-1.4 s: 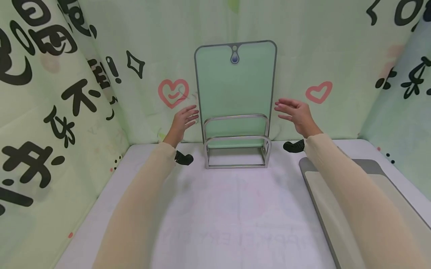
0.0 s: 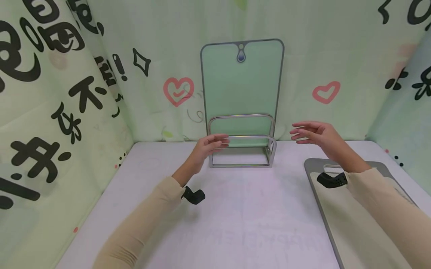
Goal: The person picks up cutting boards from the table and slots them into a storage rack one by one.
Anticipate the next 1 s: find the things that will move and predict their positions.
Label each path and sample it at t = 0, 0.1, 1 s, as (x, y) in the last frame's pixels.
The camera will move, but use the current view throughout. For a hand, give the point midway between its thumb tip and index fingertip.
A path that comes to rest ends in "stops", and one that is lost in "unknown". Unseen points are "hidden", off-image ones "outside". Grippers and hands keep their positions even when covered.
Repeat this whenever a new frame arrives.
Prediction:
left hand: (231, 140) (237, 144) (285, 169)
right hand: (297, 128) (302, 130) (358, 152)

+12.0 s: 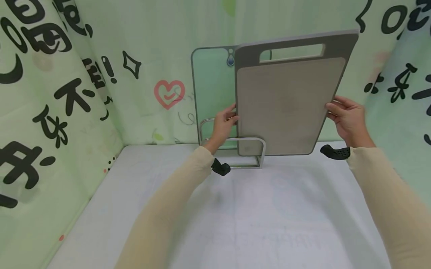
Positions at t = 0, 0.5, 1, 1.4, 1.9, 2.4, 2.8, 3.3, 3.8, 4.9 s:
gray and beige cutting board: (286, 99) (272, 98) (256, 98) (244, 99) (234, 100) stops
left hand: (243, 110) (231, 108) (217, 108) (207, 108) (199, 108) stops
right hand: (330, 99) (315, 99) (299, 99) (287, 101) (277, 101) (274, 101) stops

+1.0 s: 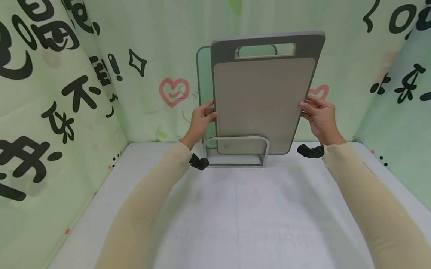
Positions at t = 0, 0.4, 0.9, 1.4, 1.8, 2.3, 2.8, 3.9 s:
gray and beige cutting board: (261, 97) (248, 98) (238, 99) stops
left hand: (222, 106) (211, 106) (203, 107) stops
right hand: (304, 99) (292, 100) (282, 100) (279, 100) stops

